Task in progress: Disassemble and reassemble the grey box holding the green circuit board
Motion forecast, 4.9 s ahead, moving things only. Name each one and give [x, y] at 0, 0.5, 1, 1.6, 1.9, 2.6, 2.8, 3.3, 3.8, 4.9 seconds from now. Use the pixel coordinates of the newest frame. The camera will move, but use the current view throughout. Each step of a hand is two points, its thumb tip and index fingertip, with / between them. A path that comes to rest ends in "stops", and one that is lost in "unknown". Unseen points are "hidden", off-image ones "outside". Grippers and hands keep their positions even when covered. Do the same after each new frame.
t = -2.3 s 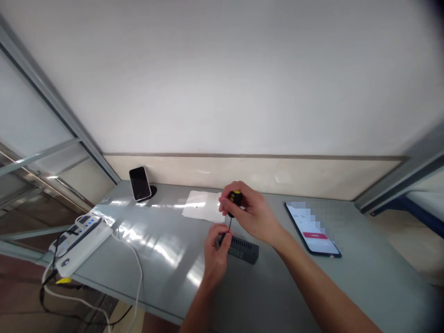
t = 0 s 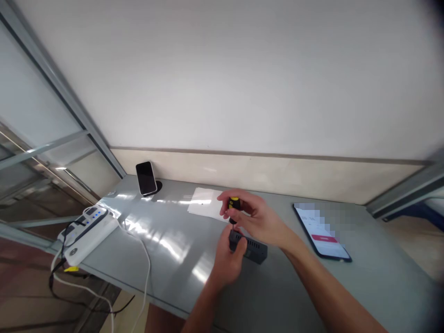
black and yellow screwdriver: [234, 209] [241, 210] [236, 211] [233, 213] [244, 204] [242, 196] [237, 188] [327, 186] [279, 202] [273, 200]
grey vented box: [248, 247] [247, 248] [247, 250] [244, 246] [244, 245] [243, 245] [239, 239] stops
tiny dark screw: [201, 203] [201, 203] [201, 203] [201, 203] [201, 203] [201, 203] [201, 203] hidden hidden [244, 208]
left hand: [246, 236]/[243, 229] [246, 237]/[243, 236] [247, 238]/[243, 233] [242, 233]/[239, 231] [234, 234]/[236, 230] [227, 238]/[236, 237] [226, 238]/[234, 232] [196, 207]/[203, 204] [203, 203]/[204, 208] [240, 207]/[239, 211]
right hand: [226, 208]/[220, 204] [234, 202]/[224, 205] [226, 202]/[224, 207] [234, 196]/[223, 205] [236, 195]/[237, 206] [247, 190]/[243, 187] [246, 182]/[248, 177] [351, 172]/[330, 173] [294, 190]/[283, 192] [293, 190]/[283, 191]

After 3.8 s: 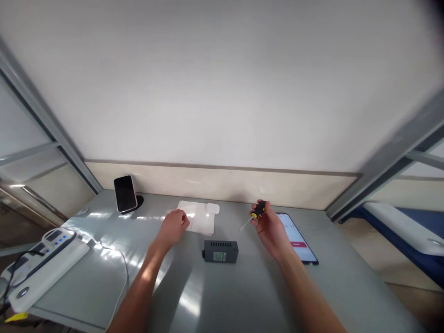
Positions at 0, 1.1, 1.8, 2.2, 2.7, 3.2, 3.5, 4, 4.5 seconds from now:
black and yellow screwdriver: [256, 213] [250, 211] [249, 211] [248, 211] [250, 210] [255, 210] [267, 213] [260, 220] [256, 221]
tiny dark screw: hidden [224, 221] [224, 219] [225, 219] [225, 219] [231, 223] [236, 225] [240, 237] [237, 237]
left hand: [186, 217]/[187, 222] [221, 219]/[221, 224] [224, 221]/[220, 224] [223, 221]/[220, 224] [222, 221]/[218, 225] [230, 228]/[224, 226] [231, 242]/[230, 221] [231, 243]/[236, 235] [231, 244]/[235, 237]
right hand: [267, 201]/[259, 202] [266, 201]/[259, 202] [264, 201]/[258, 202] [263, 202]/[257, 203] [266, 202]/[259, 200] [267, 202]/[262, 201] [283, 201]/[277, 200] [267, 206]/[264, 204] [261, 207]/[259, 204]

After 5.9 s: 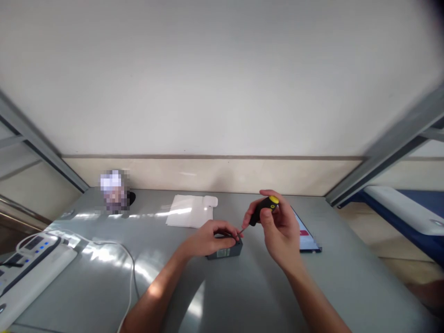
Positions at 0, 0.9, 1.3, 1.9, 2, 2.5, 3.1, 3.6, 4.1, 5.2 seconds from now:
black and yellow screwdriver: [258, 214] [263, 214] [264, 213] [276, 210] [278, 210] [271, 212] [267, 212] [260, 214] [265, 213] [267, 213]
grey vented box: [225, 248] [225, 248] [224, 248] [238, 256] stops
left hand: [240, 243]/[238, 242] [239, 230]/[240, 239] [235, 242]/[243, 230] unknown
right hand: [263, 207]/[260, 195] [268, 209]/[268, 195] [271, 207]/[269, 195] [292, 197]/[289, 189] [292, 197]/[288, 189] [281, 201]/[277, 192] [273, 205]/[270, 195] [259, 210]/[260, 200] [271, 201]/[267, 198] [269, 197]/[268, 205]

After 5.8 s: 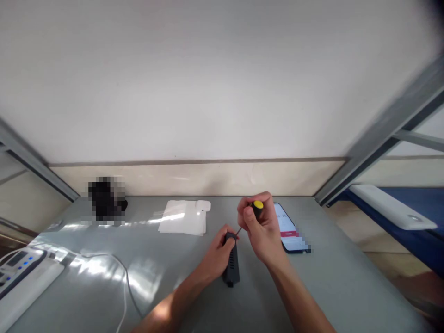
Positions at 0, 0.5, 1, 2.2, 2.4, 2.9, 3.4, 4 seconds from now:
black and yellow screwdriver: [253, 214] [248, 206] [241, 210] [236, 214] [246, 209] stops
right hand: [246, 205]/[249, 205] [239, 194]/[242, 203] [240, 196]/[236, 201] [238, 191]/[229, 201] [237, 194]/[245, 203] [246, 192]/[247, 203] [254, 191]/[245, 205] [259, 187]/[244, 191]

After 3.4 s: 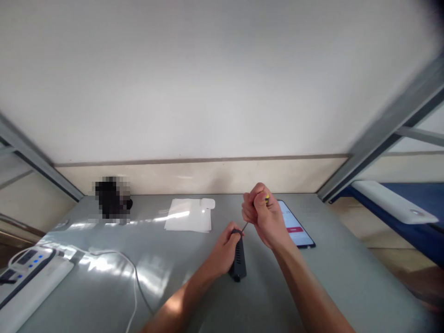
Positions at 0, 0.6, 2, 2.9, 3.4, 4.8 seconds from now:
black and yellow screwdriver: [258, 207] [257, 204] [266, 212] [264, 206] [244, 222] [267, 207]
grey vented box: [238, 256] [238, 258] [235, 247] [234, 248] [225, 248] [230, 235]
left hand: [241, 234]/[242, 239] [242, 234]/[241, 240] [227, 221]/[231, 221] [234, 237]/[239, 227] [226, 236]/[233, 228] [234, 233]/[243, 227]
right hand: [262, 187]/[253, 201] [266, 183]/[251, 188] [269, 192]/[265, 199] [279, 187]/[270, 198] [233, 227]/[229, 227] [282, 187]/[270, 188]

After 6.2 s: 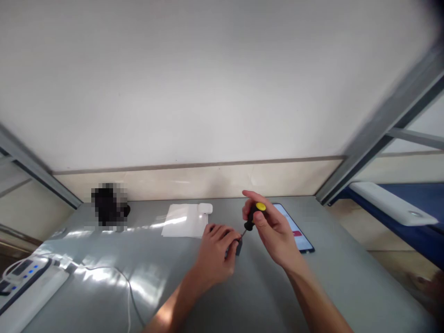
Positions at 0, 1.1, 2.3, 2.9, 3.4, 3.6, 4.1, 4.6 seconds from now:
black and yellow screwdriver: [253, 218] [251, 222] [249, 213] [249, 213] [249, 217] [249, 217] [263, 212] [252, 245]
left hand: [234, 242]/[242, 241] [230, 243]/[241, 243] [229, 244]/[240, 243] [231, 243]/[242, 241] [235, 243]/[241, 242] [237, 245]/[241, 242] [234, 241]/[239, 245] [233, 241]/[236, 249]
right hand: [254, 211]/[244, 195] [259, 213]/[247, 213] [260, 211]/[250, 197] [260, 213]/[252, 200] [248, 214]/[250, 205] [251, 217]/[246, 204] [263, 198]/[261, 193] [241, 259]/[225, 238]

